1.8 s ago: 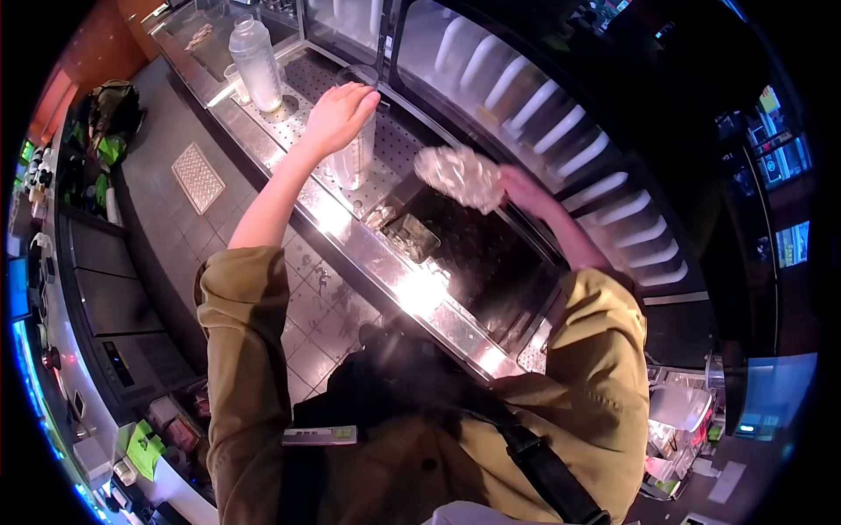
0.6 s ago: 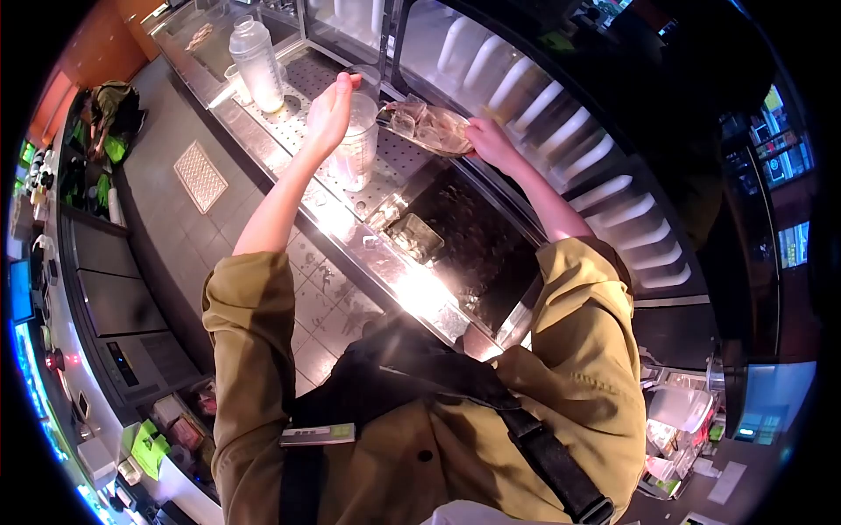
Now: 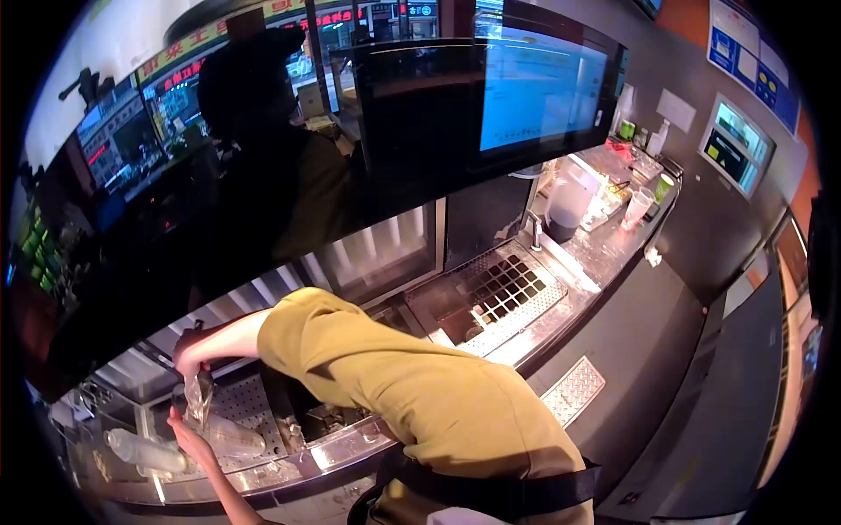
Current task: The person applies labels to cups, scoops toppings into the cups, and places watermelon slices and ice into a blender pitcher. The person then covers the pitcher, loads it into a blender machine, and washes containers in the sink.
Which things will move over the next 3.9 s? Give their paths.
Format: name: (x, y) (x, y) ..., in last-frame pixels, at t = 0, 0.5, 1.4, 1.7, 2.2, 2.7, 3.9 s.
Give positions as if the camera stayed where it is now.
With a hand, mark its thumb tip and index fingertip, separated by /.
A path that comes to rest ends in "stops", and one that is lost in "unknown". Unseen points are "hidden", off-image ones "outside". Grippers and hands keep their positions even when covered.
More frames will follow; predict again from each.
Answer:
metal ice scoop: (197, 391) (289, 407) hidden hidden hidden hidden hidden
left hand: (169, 419)/(171, 409) (174, 417)/(171, 408) (594, 290)/(593, 276) (680, 294)/(680, 286) (703, 232)/(701, 233) (711, 201)/(711, 201) (671, 147)/(668, 149)
right hand: (194, 366)/(198, 367) (293, 388)/(284, 385) (566, 358)/(556, 358) (655, 332)/(647, 333) (689, 255)/(685, 257) (707, 222)/(707, 223) (678, 180)/(678, 178)

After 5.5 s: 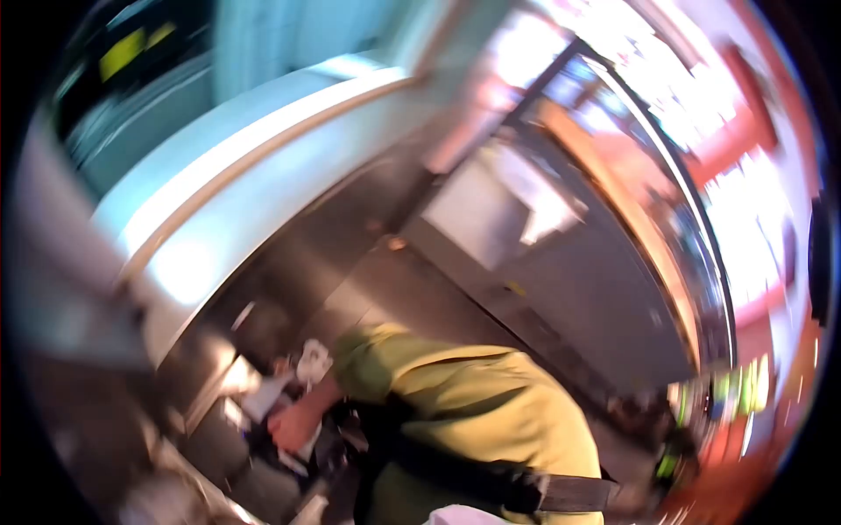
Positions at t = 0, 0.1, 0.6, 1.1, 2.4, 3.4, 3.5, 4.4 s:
clear plastic cup: hidden hidden outside (397, 520) outside hidden hidden outside
right hand: (291, 443)/(287, 441) (300, 445)/(295, 444) (293, 441)/(288, 447) (311, 452)/(312, 455) (315, 426)/(301, 432) (302, 442)/(297, 450) (297, 458)/(296, 472) unknown

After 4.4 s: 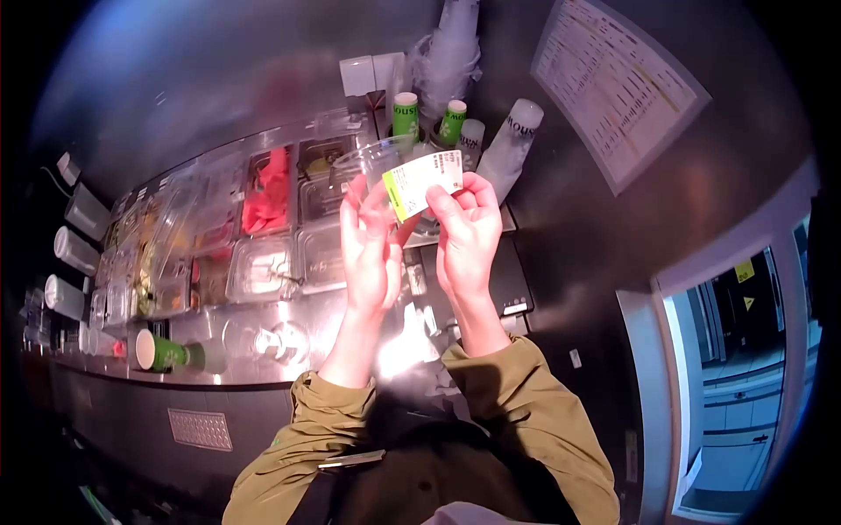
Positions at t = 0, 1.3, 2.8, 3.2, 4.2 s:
small clear cup lid: (367, 164) (339, 333) stops
white and green order label: (423, 184) hidden (433, 468) (444, 460) (457, 469)
left hand: (365, 206)/(365, 177) (426, 422)/(420, 404) (472, 462)/(468, 442) (465, 469)/(474, 460) (488, 486)/(488, 475)
right hand: (433, 190)/(452, 175) (470, 406)/(477, 403) (470, 457)/(470, 451) (495, 452)/(496, 452) (533, 476)/(536, 479)

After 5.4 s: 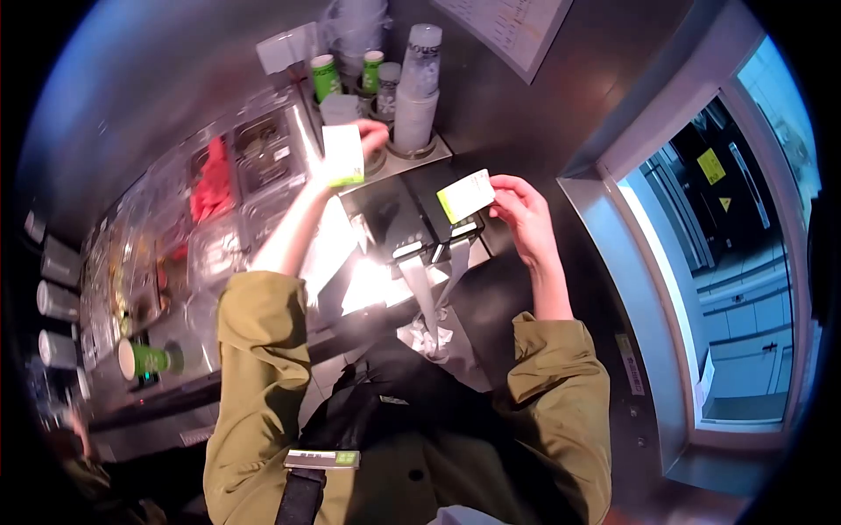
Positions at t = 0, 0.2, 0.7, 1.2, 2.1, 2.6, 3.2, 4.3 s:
tall frosted plastic cup: (422, 59) (424, 57) outside (343, 115) (335, 173) (252, 176) (251, 204) (325, 263)
white and green order label: (343, 155) (390, 59) outside (298, 265) (330, 335) (330, 399) (258, 227) (327, 268)
white and green order label: (465, 196) (456, 165) (465, 155) (423, 185) (425, 382) (373, 344) (306, 285) (406, 302)
left hand: (385, 133)/(385, 131) (423, 44)/(416, 33) outside (338, 187)/(287, 151) (347, 264)/(275, 236) (271, 238)/(212, 222) (283, 276)/(228, 291) (284, 251)/(308, 234)
right hand: (497, 194)/(490, 182) (485, 158)/(478, 153) (490, 146)/(487, 142) (438, 161)/(445, 142) (374, 337)/(360, 315) (363, 407)/(369, 403) (261, 210)/(277, 199) (362, 283)/(358, 270)

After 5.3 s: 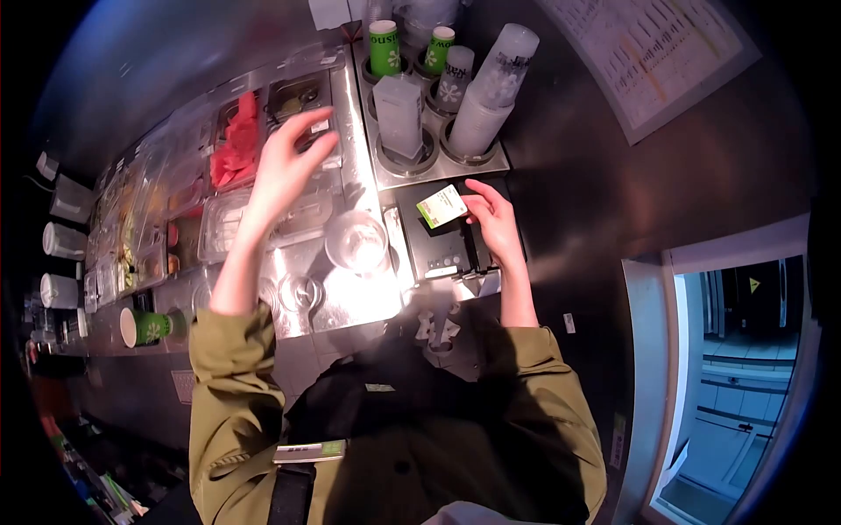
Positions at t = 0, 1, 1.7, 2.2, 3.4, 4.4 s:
clear plastic cup: hidden (400, 91) (325, 22) (198, 261) (165, 186) (204, 201)
white and green order label: (442, 206) (462, 209) (468, 201) (250, 309) (162, 198) (199, 218)
clear topping container lid: (299, 140) (299, 140) (299, 140) (299, 140) (299, 140) (287, 89)
left hand: (333, 138)/(329, 113) (409, 89)/(398, 78) (305, 49)/(290, 8) (221, 360)/(165, 300) (143, 181)/(172, 180) (192, 205)/(199, 187)
right hand: (470, 201)/(466, 183) (480, 206)/(479, 194) (492, 194)/(501, 157) (244, 314)/(259, 212) (313, 208)/(312, 195) (272, 116)/(275, 112)

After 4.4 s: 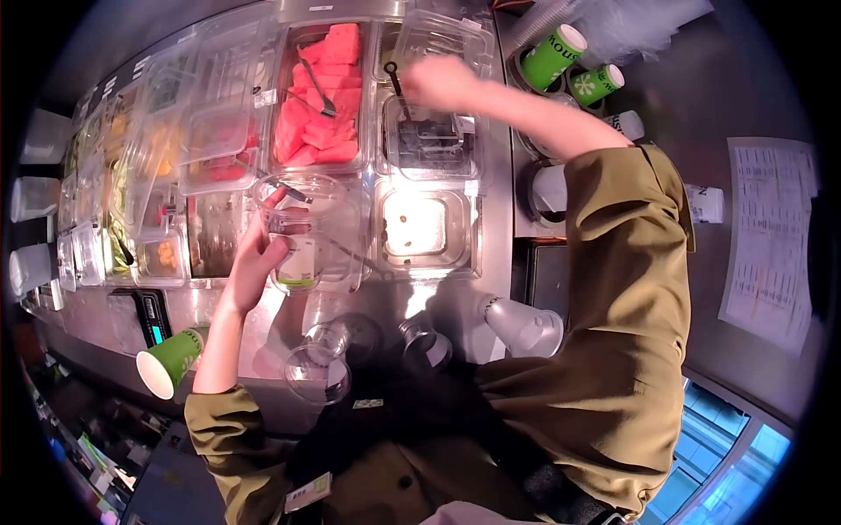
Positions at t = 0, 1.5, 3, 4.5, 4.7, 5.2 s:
clear plastic cup: (305, 230) (318, 218) (353, 219) (227, 334) (243, 324) (280, 318)
clear topping container lid: (447, 63) (448, 45) stops
black topping ladle: (399, 97) (417, 129) (437, 152) (453, 140) (434, 144) (427, 136)
left hand: (289, 241)/(283, 192) (310, 229)/(294, 174) (386, 234)/(359, 173) (263, 356)/(197, 328) (266, 350)/(211, 335) (398, 120)/(379, 111)
right hand: (413, 93)/(414, 87) (407, 111)/(410, 106) (454, 166)/(464, 166) (474, 148)/(475, 143) (453, 152)/(454, 150) (449, 149)/(445, 143)

